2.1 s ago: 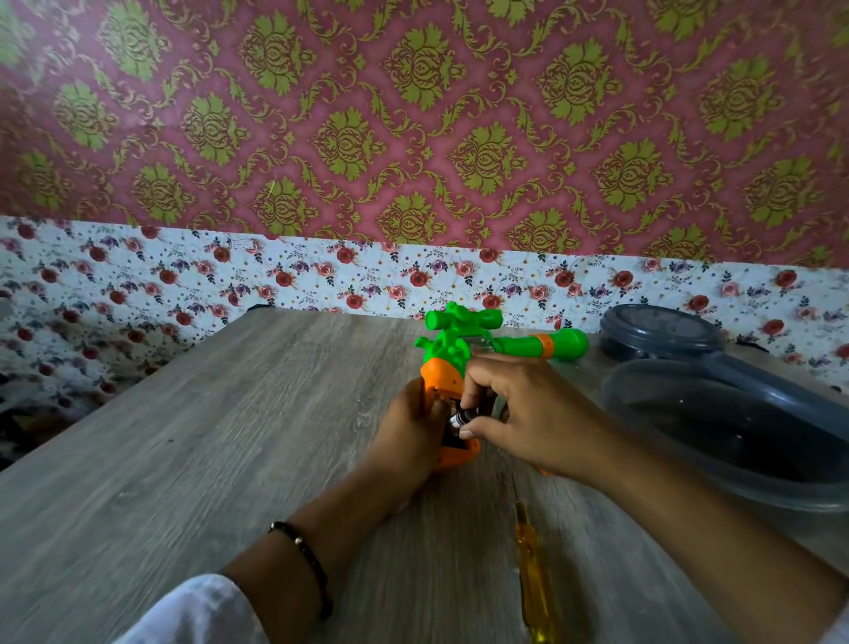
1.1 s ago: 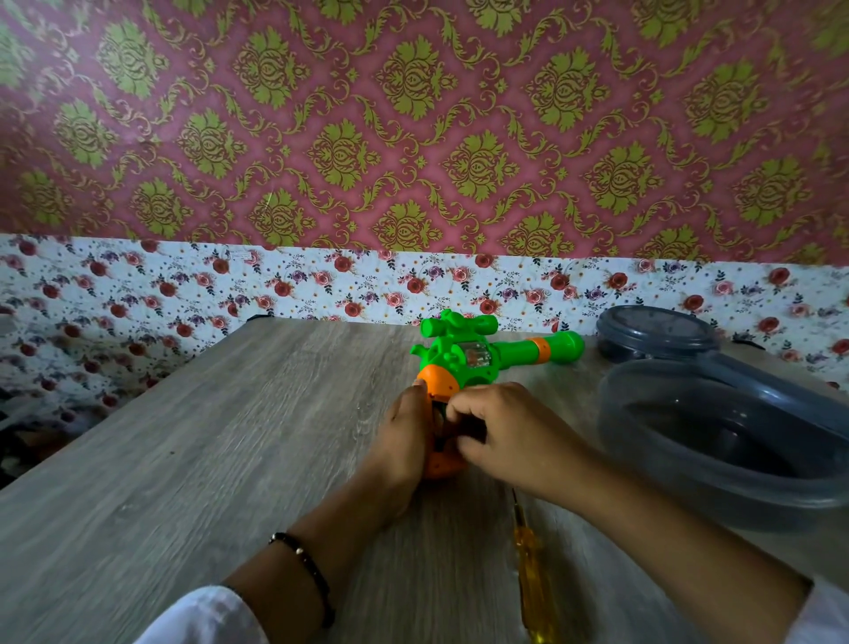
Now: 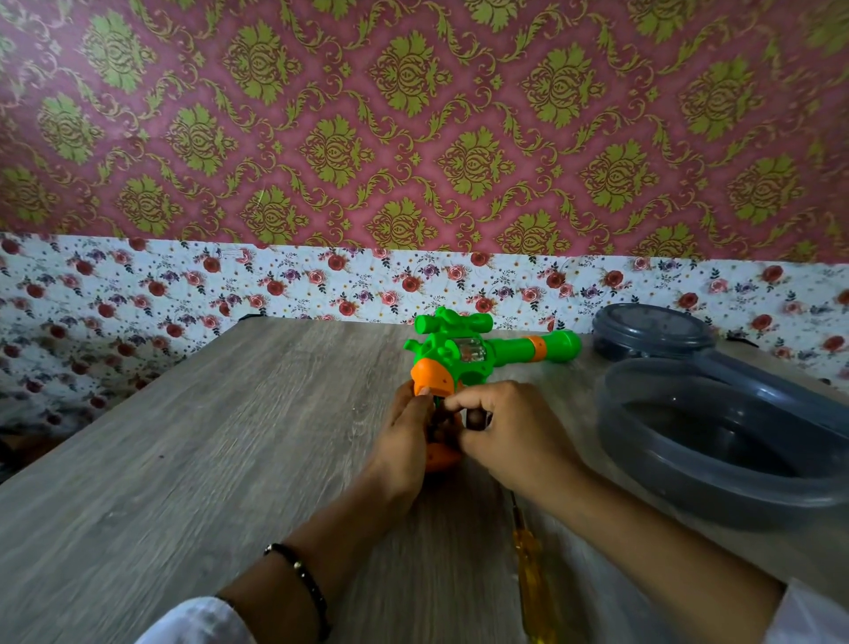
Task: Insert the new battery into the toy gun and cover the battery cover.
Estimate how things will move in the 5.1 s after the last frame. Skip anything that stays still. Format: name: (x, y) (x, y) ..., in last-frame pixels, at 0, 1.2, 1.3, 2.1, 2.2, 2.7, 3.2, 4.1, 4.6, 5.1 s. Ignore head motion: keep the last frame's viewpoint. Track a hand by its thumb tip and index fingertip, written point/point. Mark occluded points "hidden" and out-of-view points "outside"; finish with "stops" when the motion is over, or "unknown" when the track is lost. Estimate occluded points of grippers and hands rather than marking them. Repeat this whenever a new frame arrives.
green and orange toy gun: (452, 357) (461, 358) (463, 359) (461, 359) (461, 359) (461, 357) (477, 358) (468, 355) (464, 351) (475, 353)
orange battery cover: (541, 460) (541, 460) (541, 460) (535, 438) (530, 424) (453, 429) (443, 428) (441, 421) stops
left hand: (427, 391)/(447, 387) (434, 398)/(439, 374) (437, 400)/(446, 382) (432, 396)/(439, 379) (434, 396)/(439, 377) (411, 375)/(447, 382) (424, 385)/(454, 379) (428, 379)/(427, 360) (421, 374)/(417, 361) (420, 369)/(425, 353)
right hand: (447, 429)/(430, 404) (545, 440)/(505, 408) (544, 455)/(498, 405) (521, 447)/(516, 408) (516, 436)/(517, 395) (460, 462)/(449, 409) (467, 469)/(449, 420) (477, 447)/(458, 422) (526, 437)/(518, 435) (514, 444)/(502, 441)

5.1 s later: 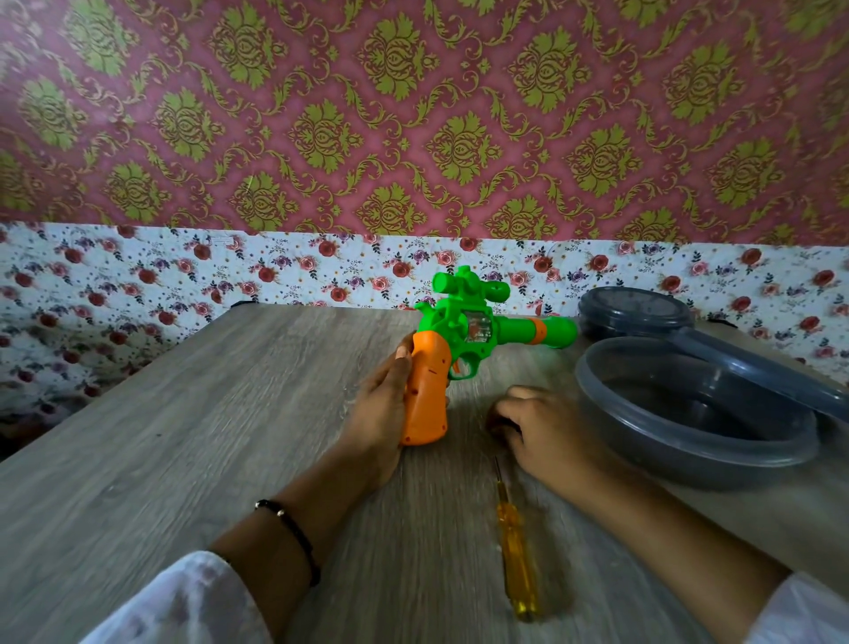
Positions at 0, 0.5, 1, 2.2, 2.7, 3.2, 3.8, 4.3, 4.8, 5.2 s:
left hand: (408, 348)/(414, 333) (420, 355)/(418, 336) (409, 350)/(417, 336) (413, 358)/(415, 342) (413, 357)/(413, 339) (408, 348)/(445, 357) (398, 343)/(442, 355) (389, 337)/(448, 352) (389, 335)/(441, 344) (390, 336)/(446, 345)
right hand: (499, 418)/(488, 416) (497, 412)/(489, 406) (503, 406)/(503, 407) (503, 415)/(508, 425) (493, 420)/(495, 417) (423, 386)/(429, 392) (413, 382)/(413, 387) (418, 386)/(417, 389) (415, 385)/(416, 388) (418, 389)/(414, 380)

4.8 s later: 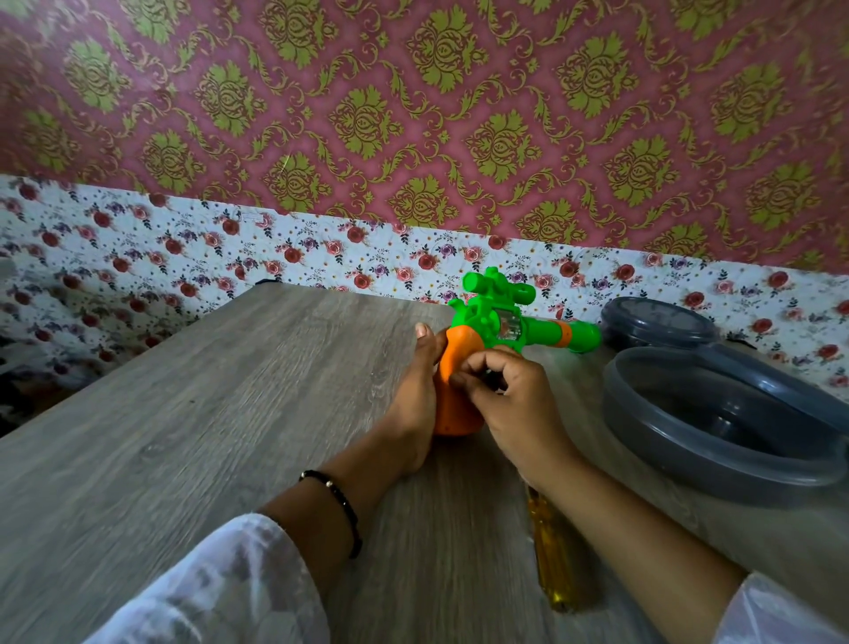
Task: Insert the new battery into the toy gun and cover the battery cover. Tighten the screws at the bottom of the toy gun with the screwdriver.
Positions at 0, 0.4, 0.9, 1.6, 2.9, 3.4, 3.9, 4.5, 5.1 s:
yellow screwdriver: (545, 530) (545, 530) (545, 530) (545, 530) (531, 538) (548, 381) (552, 377) (549, 366) (533, 373)
left hand: (429, 324)/(480, 337) (430, 325)/(485, 338) (443, 323)/(487, 337) (441, 327)/(488, 345) (424, 329)/(457, 327) (418, 334)/(455, 331) (418, 333)/(458, 336) (419, 335)/(455, 335) (422, 332)/(453, 330)
right hand: (451, 375)/(454, 377) (453, 379)/(451, 370) (449, 378)/(463, 344) (457, 389)/(473, 393) (536, 543)/(506, 517) (518, 393)/(523, 387) (525, 388)/(530, 378) (533, 376)/(546, 357) (519, 382)/(538, 363)

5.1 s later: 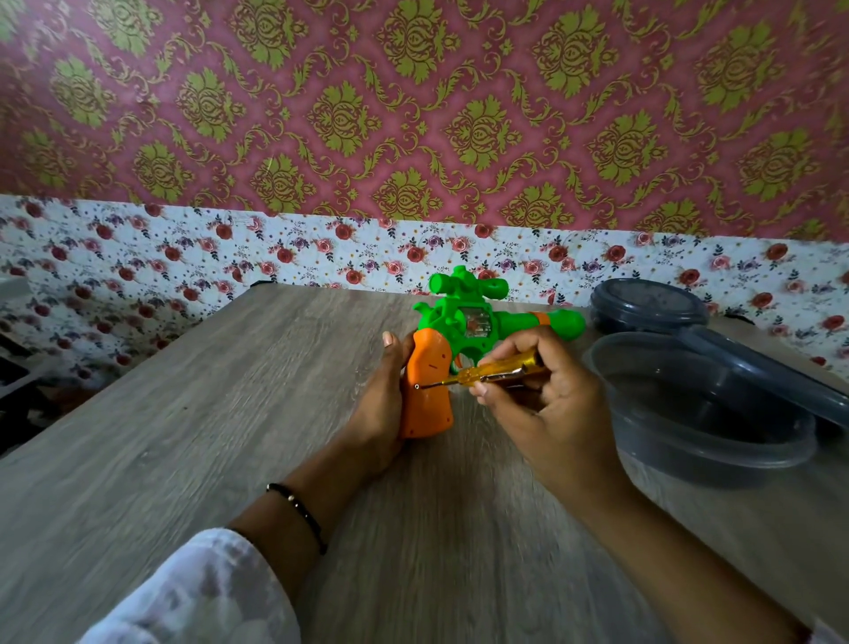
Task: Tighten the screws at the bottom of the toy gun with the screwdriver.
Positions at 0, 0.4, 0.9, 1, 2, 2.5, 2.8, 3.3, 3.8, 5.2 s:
yellow screwdriver: (486, 373) (483, 382) (484, 381) (484, 383) (477, 380) (478, 373) (471, 383) (475, 375) (479, 385) (481, 383)
left hand: (393, 333)/(429, 327) (392, 332)/(435, 327) (393, 330)/(435, 328) (393, 330)/(433, 328) (405, 335)/(448, 340) (402, 331)/(440, 337) stops
right hand: (473, 382)/(490, 364) (472, 389)/(485, 373) (474, 388)/(487, 374) (475, 390)/(485, 376) (472, 374)/(493, 371) (459, 376)/(489, 361) (463, 394)/(463, 359) (468, 385)/(475, 358) (462, 382)/(483, 375) (462, 384)/(490, 358)

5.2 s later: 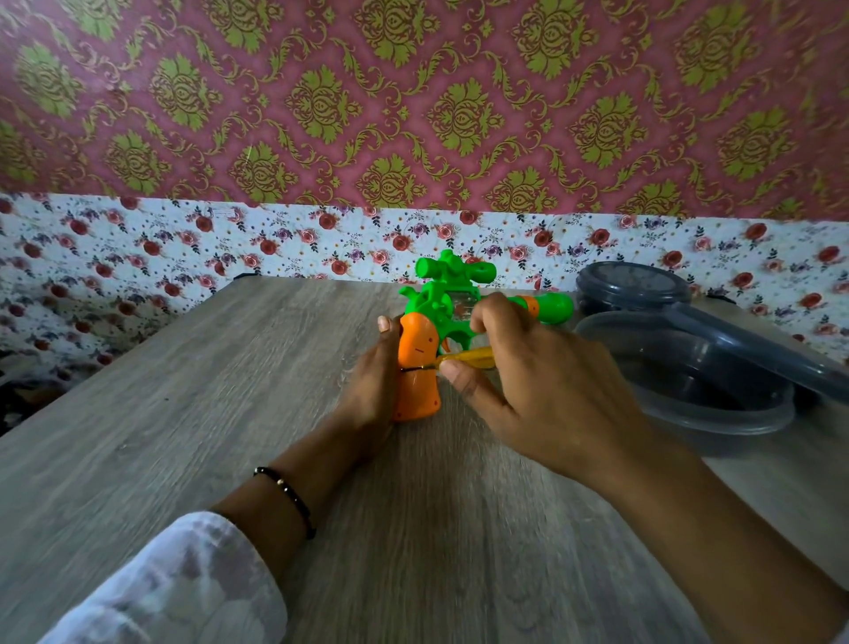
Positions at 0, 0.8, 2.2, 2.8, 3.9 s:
right hand: (445, 357)/(474, 333) (438, 370)/(457, 343) (448, 357)/(463, 342) (434, 369)/(454, 347) (457, 386)/(464, 364)

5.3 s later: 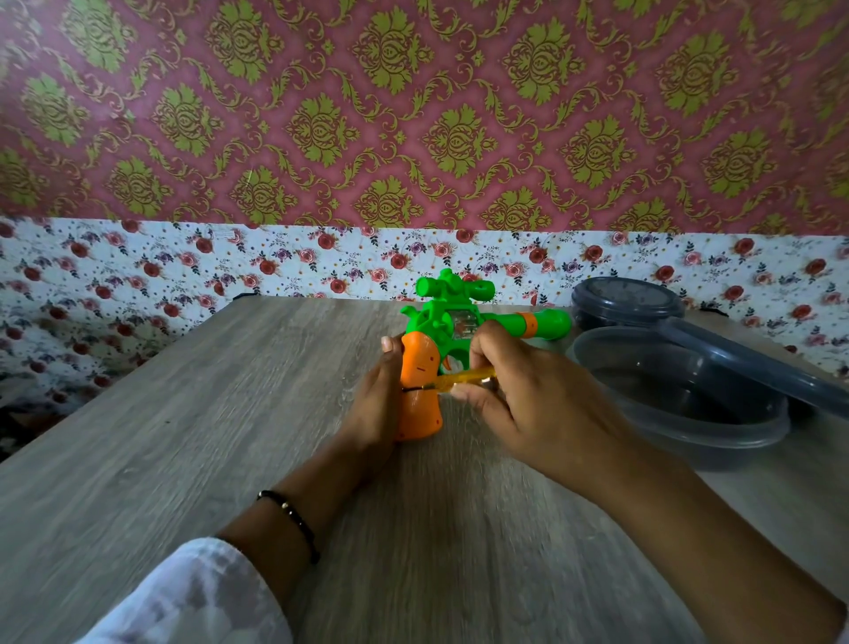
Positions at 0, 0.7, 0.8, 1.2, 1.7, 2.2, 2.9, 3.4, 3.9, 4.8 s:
yellow screwdriver: (466, 378) (467, 381) (469, 382) (467, 380) (467, 379) (468, 380) (456, 388) (444, 387) (447, 394) (466, 377)
left hand: (398, 329)/(435, 342) (396, 331)/(432, 340) (395, 331)/(434, 342) (401, 343)/(441, 362) (392, 333)/(432, 341) (392, 332)/(430, 339) (395, 328)/(430, 340) (393, 331)/(431, 350) (373, 330)/(431, 350) (375, 330)/(424, 332)
right hand: (446, 383)/(471, 366) (449, 380)/(479, 382) (450, 382)/(471, 376) (438, 381)/(481, 385) (447, 384)/(480, 374) (449, 382)/(480, 380) (448, 376)/(482, 376) (438, 393)/(450, 369) (430, 405)/(444, 364) (468, 390)/(470, 358)

